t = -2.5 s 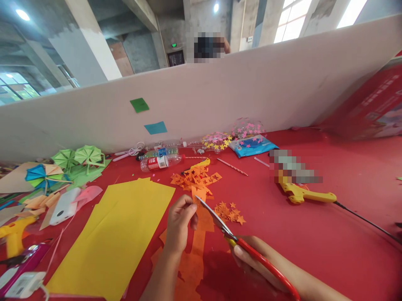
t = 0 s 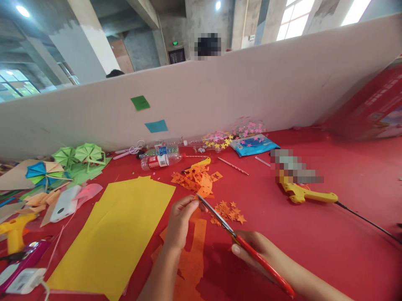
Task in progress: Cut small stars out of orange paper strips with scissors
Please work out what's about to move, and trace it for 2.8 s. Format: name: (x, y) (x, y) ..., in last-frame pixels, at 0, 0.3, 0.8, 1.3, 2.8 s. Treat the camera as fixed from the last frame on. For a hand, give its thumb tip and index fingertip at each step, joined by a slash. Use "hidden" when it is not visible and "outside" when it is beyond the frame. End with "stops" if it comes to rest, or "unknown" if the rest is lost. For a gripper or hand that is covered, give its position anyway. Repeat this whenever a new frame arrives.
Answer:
red-handled scissors: (236, 237) (237, 237) (240, 234) (241, 230) (236, 240)
orange paper strip: (195, 209) (195, 211) (189, 201) (195, 203) (180, 196)
left hand: (198, 199)/(206, 208) (197, 200)/(205, 212) (185, 195)/(191, 199) (206, 205)/(208, 223) (192, 198)/(190, 210)
right hand: (225, 251)/(247, 257) (226, 249)/(249, 259) (237, 235)/(250, 262) (236, 233)/(250, 261) (230, 255)/(247, 265)

